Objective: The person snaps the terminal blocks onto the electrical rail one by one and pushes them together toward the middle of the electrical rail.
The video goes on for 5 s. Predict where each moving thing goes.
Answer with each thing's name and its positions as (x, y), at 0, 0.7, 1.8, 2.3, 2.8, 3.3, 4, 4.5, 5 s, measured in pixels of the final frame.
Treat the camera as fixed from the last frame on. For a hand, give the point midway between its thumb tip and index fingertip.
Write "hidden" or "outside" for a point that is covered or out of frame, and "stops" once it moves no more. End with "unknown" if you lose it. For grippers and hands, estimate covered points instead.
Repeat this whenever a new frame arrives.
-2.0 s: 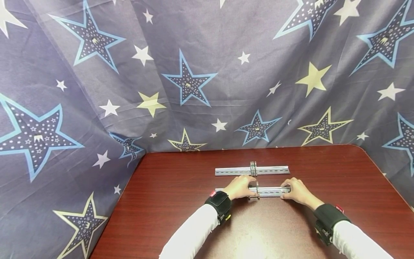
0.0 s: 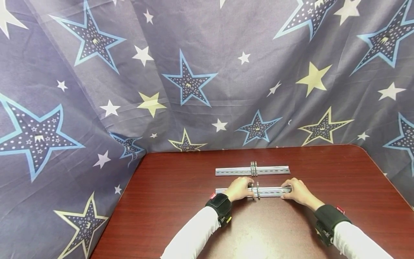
gray terminal block: hidden hidden (237, 191) (237, 191) (237, 190) (236, 191) (244, 191) (249, 191) (252, 191)
left hand: (247, 188) (250, 189) (238, 184) (231, 185) (230, 187) (229, 188) (237, 189) (241, 188) (245, 188)

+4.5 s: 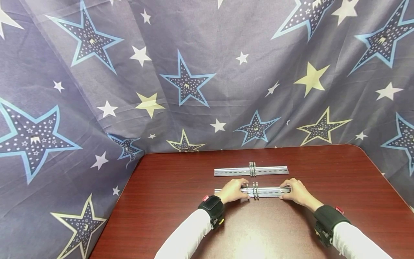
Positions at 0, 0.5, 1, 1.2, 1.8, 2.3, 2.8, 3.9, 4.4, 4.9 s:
silver slotted electrical rail: (252, 193) (252, 193) (252, 193) (252, 193) (252, 193) (252, 193) (252, 193) (252, 189) (252, 186) (252, 184)
gray terminal block: (257, 191) (257, 191) (257, 191) (257, 191) (257, 191) (257, 191) (257, 190) (256, 186) (256, 184) (256, 182)
gray terminal block: (254, 191) (254, 191) (254, 191) (254, 191) (254, 191) (254, 191) (255, 190) (254, 186) (254, 184) (254, 182)
gray terminal block: (248, 191) (251, 192) (252, 191) (252, 191) (252, 190) (252, 190) (253, 190) (252, 186) (252, 184) (252, 182)
left hand: (240, 188) (243, 189) (245, 189) (245, 189) (240, 187) (225, 191) (220, 193) (220, 190) (220, 187) (220, 185)

